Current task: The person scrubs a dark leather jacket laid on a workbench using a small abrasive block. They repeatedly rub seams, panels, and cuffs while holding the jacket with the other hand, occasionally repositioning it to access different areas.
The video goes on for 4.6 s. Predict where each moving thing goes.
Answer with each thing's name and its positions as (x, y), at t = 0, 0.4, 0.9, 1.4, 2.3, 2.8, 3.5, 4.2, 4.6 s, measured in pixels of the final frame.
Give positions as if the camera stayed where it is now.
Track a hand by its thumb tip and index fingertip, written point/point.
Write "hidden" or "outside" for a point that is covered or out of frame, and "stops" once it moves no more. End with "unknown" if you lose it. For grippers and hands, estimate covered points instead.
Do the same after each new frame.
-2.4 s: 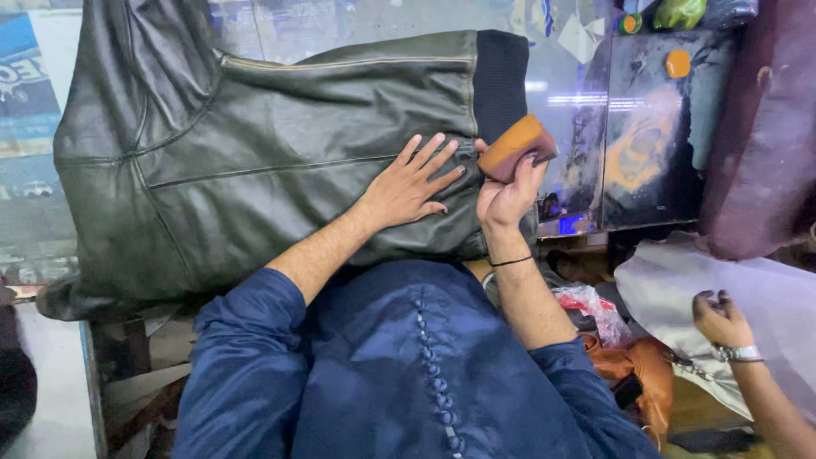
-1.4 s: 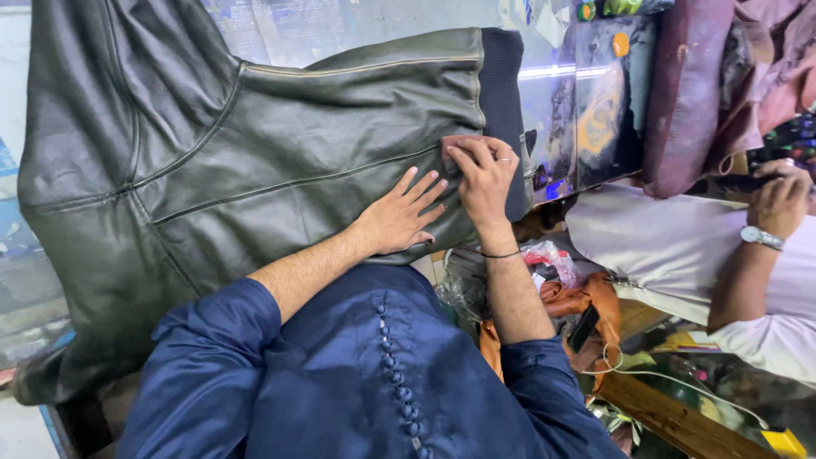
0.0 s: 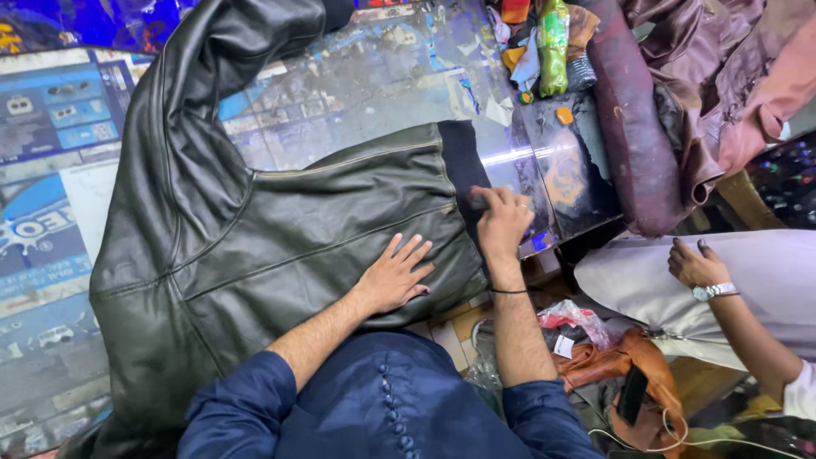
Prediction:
small orange-brown abrasive sponge block: (482, 199) (519, 223) (535, 237) (572, 216) (572, 142) (584, 170) (557, 197) (574, 201) (579, 193)
left hand: (429, 291)/(432, 264) (429, 268)/(429, 242) (430, 258)/(427, 228) (405, 265)/(395, 261) (418, 275)/(420, 262) (421, 274)/(422, 260) (422, 265)/(423, 252) (422, 258)/(424, 247) (423, 255)/(425, 244)
right hand: (490, 210)/(476, 192) (519, 224)/(528, 213) (535, 236)/(544, 226) (572, 218)/(583, 207) (571, 141)/(582, 129) (594, 164)/(588, 158) (560, 199)/(562, 187) (577, 202)/(571, 192) (569, 197)/(578, 180)

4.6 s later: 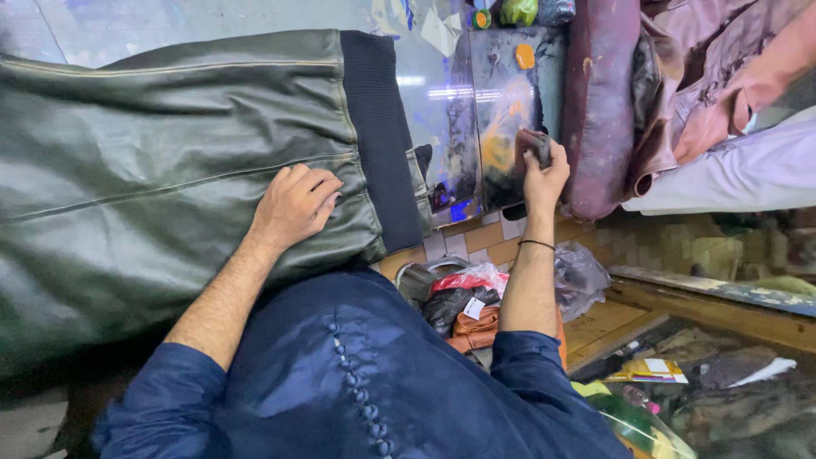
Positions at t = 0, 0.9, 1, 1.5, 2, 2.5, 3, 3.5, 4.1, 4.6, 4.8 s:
small orange-brown abrasive sponge block: (533, 149) (509, 163) (523, 154) (515, 150) (401, 173) (407, 195) (411, 209) (400, 180) (414, 178) stops
left hand: (334, 199)/(338, 185) (316, 239)/(327, 219) (282, 248)/(291, 227) (213, 248)/(190, 211) (289, 225)/(294, 184) (337, 215)/(356, 181) (354, 267)/(380, 218) (355, 281)/(381, 240) (356, 283)/(380, 242) (215, 318)/(235, 283) (39, 243)/(28, 224)
right hand: (522, 152)/(535, 133) (512, 162)/(510, 153) (524, 154)/(527, 149) (513, 152)/(516, 142) (420, 174)/(412, 155) (430, 193)/(432, 166) (408, 208)/(429, 193) (411, 192)/(399, 173) (424, 191)/(413, 166) (429, 183)/(418, 167) (432, 201)/(419, 167)

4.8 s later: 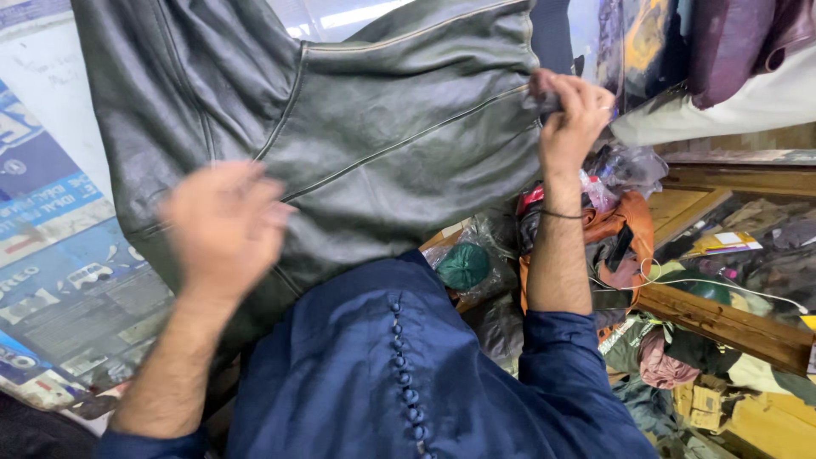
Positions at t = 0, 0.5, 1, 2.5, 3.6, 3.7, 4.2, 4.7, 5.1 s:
small orange-brown abrasive sponge block: (543, 92) (400, 182) (296, 210) (312, 204) (356, 179) (388, 165) (391, 162) (363, 186) (367, 181)
dark green leather jacket: (321, 138) (321, 138) (323, 148) (325, 150) (327, 147) (326, 149) (336, 146) stops
left hand: (279, 210)/(271, 195) (187, 248)/(161, 249) (208, 224)/(194, 236) (203, 244)/(160, 217) (195, 240)/(153, 210) (192, 243)/(145, 211) (188, 247)/(147, 220) (183, 252)/(142, 229) (182, 253)/(137, 230)
right hand: (564, 112)/(553, 80) (423, 195)/(399, 174) (318, 218)/(290, 215) (336, 219)/(307, 208) (382, 197)/(352, 179) (405, 175)/(383, 157) (406, 178)/(386, 160) (389, 194)/(365, 181) (389, 191)/(367, 178)

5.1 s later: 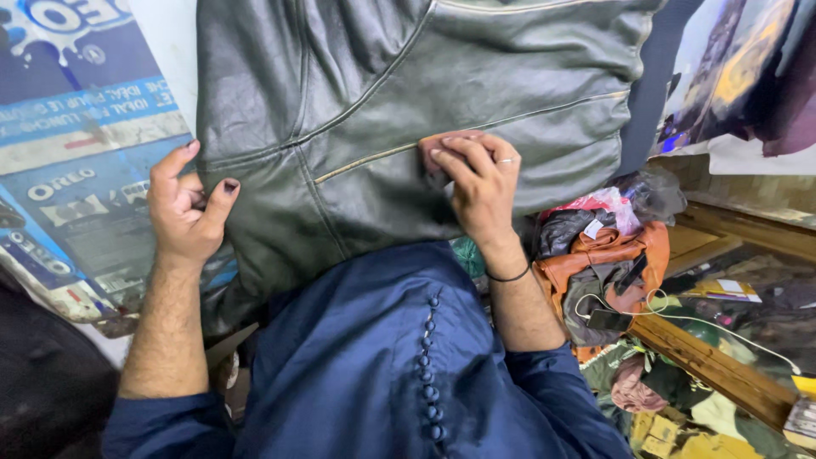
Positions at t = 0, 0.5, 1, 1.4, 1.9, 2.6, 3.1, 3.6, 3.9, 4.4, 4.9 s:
small orange-brown abrasive sponge block: (441, 154) (501, 139) (526, 130) (535, 125) (514, 129) (501, 130) (503, 131) (607, 131) (586, 119) (586, 108) (541, 120)
dark green leather jacket: (418, 112) (406, 111) (397, 112) (391, 110) (386, 110) (385, 108) (385, 109) (416, 111) stops
left hand: (231, 184)/(192, 150) (231, 160)/(188, 109) (216, 168)/(186, 136) (210, 171)/(183, 138) (206, 170)/(177, 139) (206, 168)/(176, 137) (205, 170)/(175, 142) (334, 129)/(336, 90) (523, 147)/(549, 143) (513, 172)/(534, 124) (494, 176)/(509, 134)
right hand: (459, 169)/(444, 151) (517, 160)/(507, 135) (532, 143)/(524, 126) (539, 138)/(528, 123) (534, 142)/(524, 128) (517, 141)/(500, 126) (525, 140)/(505, 131) (618, 154)/(623, 127) (604, 137)/(599, 112) (586, 116)/(578, 102) (569, 119)/(555, 103)

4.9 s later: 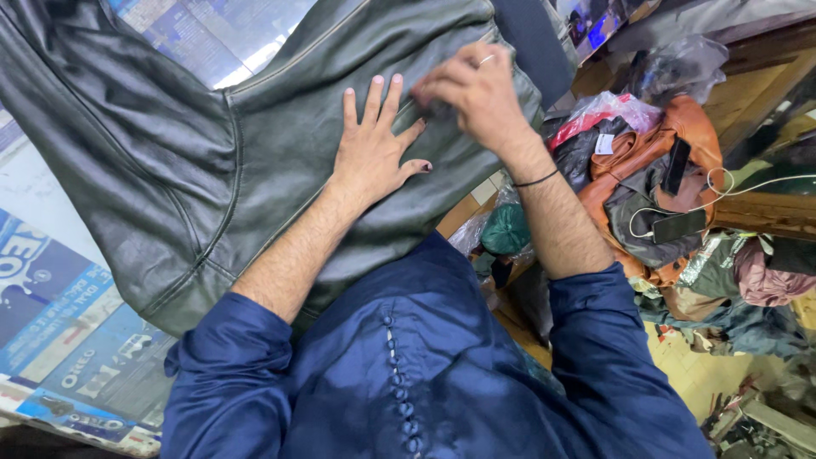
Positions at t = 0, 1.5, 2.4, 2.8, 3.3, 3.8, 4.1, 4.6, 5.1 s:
small orange-brown abrasive sponge block: (432, 99) (301, 218) (399, 130) (449, 77) (524, 31) (482, 64) (463, 78) (454, 101) (463, 56)
dark green leather jacket: (283, 179) (295, 160) (292, 162) (281, 154) (273, 154) (312, 152) (324, 154) (334, 158) (252, 172)
left hand: (428, 169)/(422, 124) (204, 294)/(132, 284) (199, 308)/(142, 294) (180, 305)/(116, 290) (176, 234)/(111, 213) outside outside outside outside
right hand: (457, 83)/(434, 78) (324, 219)/(297, 218) (424, 123)/(402, 119) (460, 80)/(440, 71) (524, 34)/(545, 9) (490, 55)/(495, 32) (469, 71)/(471, 49) (460, 100)/(459, 77) (467, 52)/(471, 33)

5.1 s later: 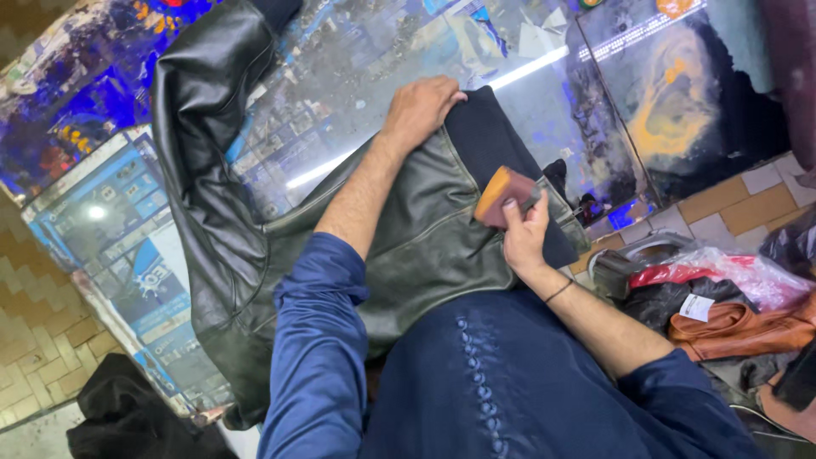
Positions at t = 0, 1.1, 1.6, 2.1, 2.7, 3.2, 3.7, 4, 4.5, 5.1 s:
small orange-brown abrasive sponge block: (506, 199) (583, 261) (563, 267) (556, 281) (623, 196) hidden hidden hidden hidden hidden
dark green leather jacket: (300, 261) (382, 274) (407, 276) (298, 277) (307, 273) (307, 273) (307, 273) (307, 273) (288, 274) (257, 268)
left hand: (466, 104)/(454, 96) (507, 108)/(487, 76) (500, 82)/(486, 60) (481, 87)/(467, 69) (473, 95)/(459, 75) (482, 95)/(468, 74) (482, 97)/(466, 78) (478, 94)/(466, 74) (456, 97)/(485, 74) (444, 65)/(436, 58)
right hand: (510, 196)/(520, 180) (588, 260)/(584, 245) (564, 263)/(552, 243) (565, 278)/(554, 265) (635, 194)/(640, 177) unknown

